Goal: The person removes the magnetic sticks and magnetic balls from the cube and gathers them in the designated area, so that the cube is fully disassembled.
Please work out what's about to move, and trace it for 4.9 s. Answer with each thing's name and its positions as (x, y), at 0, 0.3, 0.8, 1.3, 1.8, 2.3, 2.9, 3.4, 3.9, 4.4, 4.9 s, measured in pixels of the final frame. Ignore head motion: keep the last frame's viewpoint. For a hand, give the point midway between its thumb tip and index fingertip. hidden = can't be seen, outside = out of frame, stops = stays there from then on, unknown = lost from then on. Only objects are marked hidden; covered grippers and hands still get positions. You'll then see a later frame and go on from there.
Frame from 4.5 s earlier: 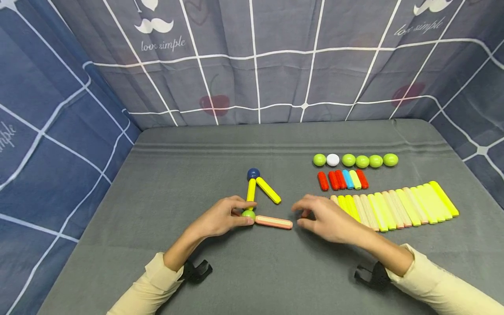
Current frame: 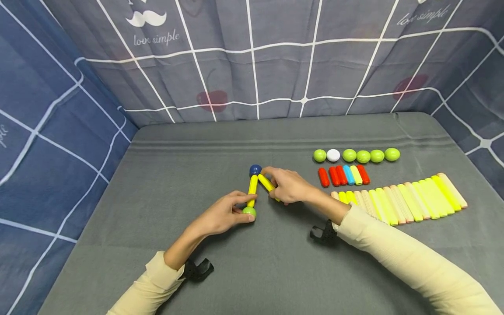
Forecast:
long yellow magnetic stick: (269, 186) (271, 189) (303, 199) (328, 209) (332, 212) (331, 207) stops
long yellow magnetic stick: (252, 190) (252, 190) (251, 191) (247, 193) (243, 193) (245, 198) (246, 198) (255, 201) (266, 202) stops
green magnetic ball: (250, 213) (249, 213) (249, 214) (249, 216) (248, 217) (256, 220) (258, 219) (272, 217) (290, 203) (290, 202) (301, 160)
dark blue magnetic ball: (255, 171) (255, 170) (253, 171) (245, 173) (240, 174) (236, 179) (235, 180) (240, 188) (241, 198) stops
left hand: (254, 208) (254, 208) (254, 212) (253, 212) (247, 205) (249, 204) (248, 201) (245, 194) (246, 198) stops
right hand: (264, 186) (265, 186) (296, 194) (321, 201) (324, 201) (308, 206) (254, 226) (266, 225) (282, 207) (283, 203) (297, 159)

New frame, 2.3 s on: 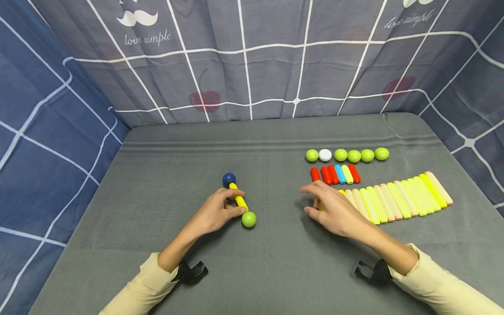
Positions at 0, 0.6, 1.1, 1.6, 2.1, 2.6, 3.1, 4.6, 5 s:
long yellow magnetic stick: (239, 198) (239, 198) (248, 201) (259, 201) (259, 203) (259, 203) (261, 203) (270, 210) (294, 206)
green magnetic ball: (249, 220) (251, 218) (265, 216) (283, 202) (282, 201) (294, 159) (299, 156) stops
dark blue magnetic ball: (229, 179) (228, 180) (233, 189) (234, 198) stops
left hand: (243, 204) (241, 201) (238, 194) (239, 198) stops
right hand: (300, 205) (247, 226) (260, 225) (275, 207) (276, 203) (289, 159) (295, 152) (268, 209) (288, 205)

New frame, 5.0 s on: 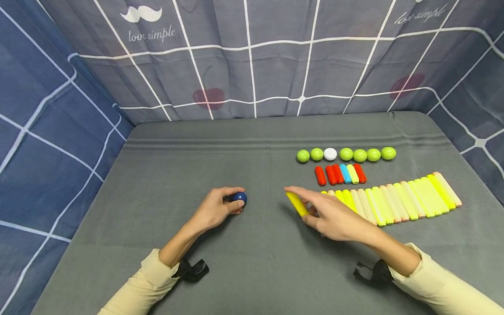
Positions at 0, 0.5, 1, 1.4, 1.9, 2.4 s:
long yellow magnetic stick: (298, 206) (317, 209) stops
dark blue magnetic ball: (240, 199) (240, 199) (240, 199) (240, 198) (263, 177) hidden
left hand: (242, 198) (242, 199) (242, 199) (242, 198) (266, 176) unknown
right hand: (293, 205) (310, 205) (313, 208) (316, 213) (316, 213) unknown

